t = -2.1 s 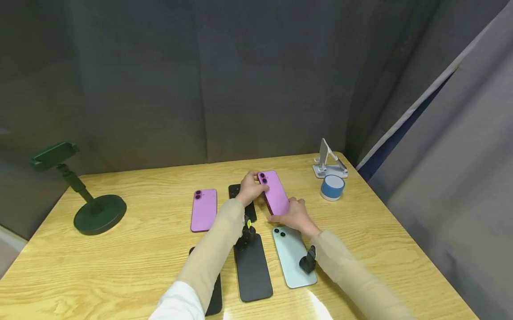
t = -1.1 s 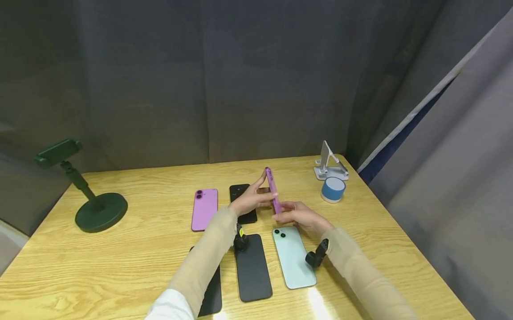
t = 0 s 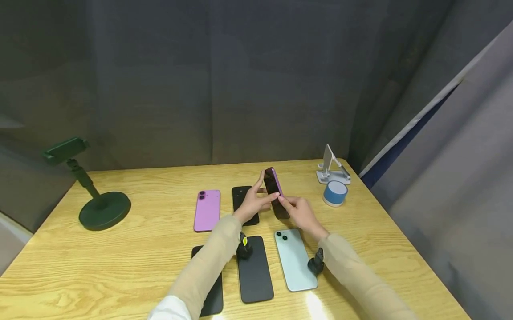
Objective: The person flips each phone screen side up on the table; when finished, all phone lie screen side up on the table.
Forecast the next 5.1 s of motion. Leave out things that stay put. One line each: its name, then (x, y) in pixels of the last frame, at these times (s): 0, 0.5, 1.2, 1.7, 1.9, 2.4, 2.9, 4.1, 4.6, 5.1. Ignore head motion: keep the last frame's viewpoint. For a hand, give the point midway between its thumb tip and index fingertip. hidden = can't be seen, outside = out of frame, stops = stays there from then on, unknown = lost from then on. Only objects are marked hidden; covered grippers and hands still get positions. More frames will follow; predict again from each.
left hand: (277, 181) (277, 187) (275, 198) (276, 199) (277, 200) (278, 202) stops
right hand: (285, 195) (293, 187) (295, 190) (290, 202) (290, 205) stops

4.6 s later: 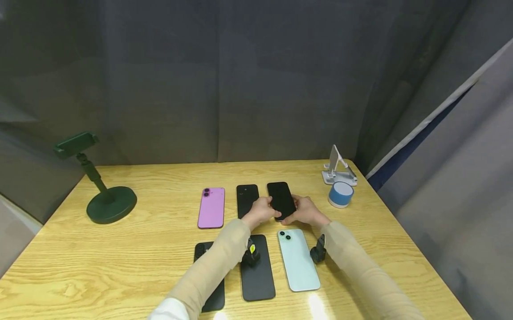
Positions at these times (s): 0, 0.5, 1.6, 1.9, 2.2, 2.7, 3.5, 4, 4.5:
left hand: (283, 203) (282, 203) (261, 191) (259, 192) (253, 191) (248, 185) (250, 189) (249, 187) (244, 180)
right hand: (292, 207) (293, 207) (294, 202) (275, 212) (267, 218) (266, 218) (266, 219) (264, 218) (260, 214)

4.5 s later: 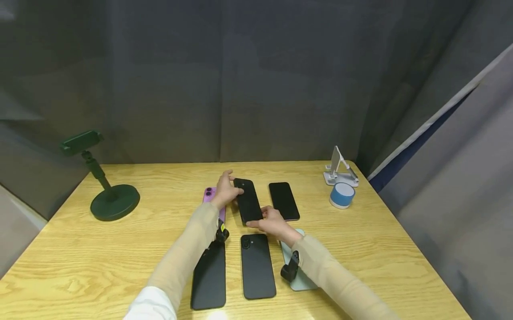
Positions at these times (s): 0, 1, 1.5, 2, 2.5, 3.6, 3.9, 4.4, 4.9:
left hand: (246, 180) (250, 179) (252, 177) (251, 179) (251, 178) (249, 181) (244, 187) stops
right hand: (262, 214) (259, 213) (257, 213) (254, 213) (254, 207) (262, 194) (265, 195) (263, 200) (263, 207)

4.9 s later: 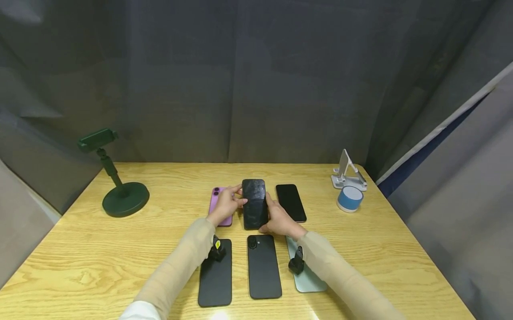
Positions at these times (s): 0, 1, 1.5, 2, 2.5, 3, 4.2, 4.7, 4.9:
left hand: (252, 191) (253, 199) (253, 199) (253, 200) (254, 202) (256, 210) (256, 209) (258, 214) (253, 204)

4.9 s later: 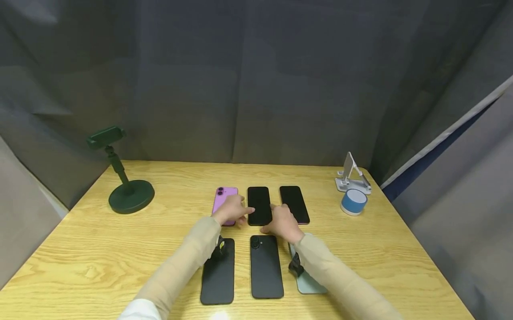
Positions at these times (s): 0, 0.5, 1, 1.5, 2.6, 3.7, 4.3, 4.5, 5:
left hand: (257, 205) (242, 195) (229, 189) (227, 189) (223, 189) (216, 184) (219, 180) stops
right hand: (273, 215) (248, 220) (241, 220) (237, 220) (230, 219) (225, 220) (227, 217) (227, 216) (227, 209)

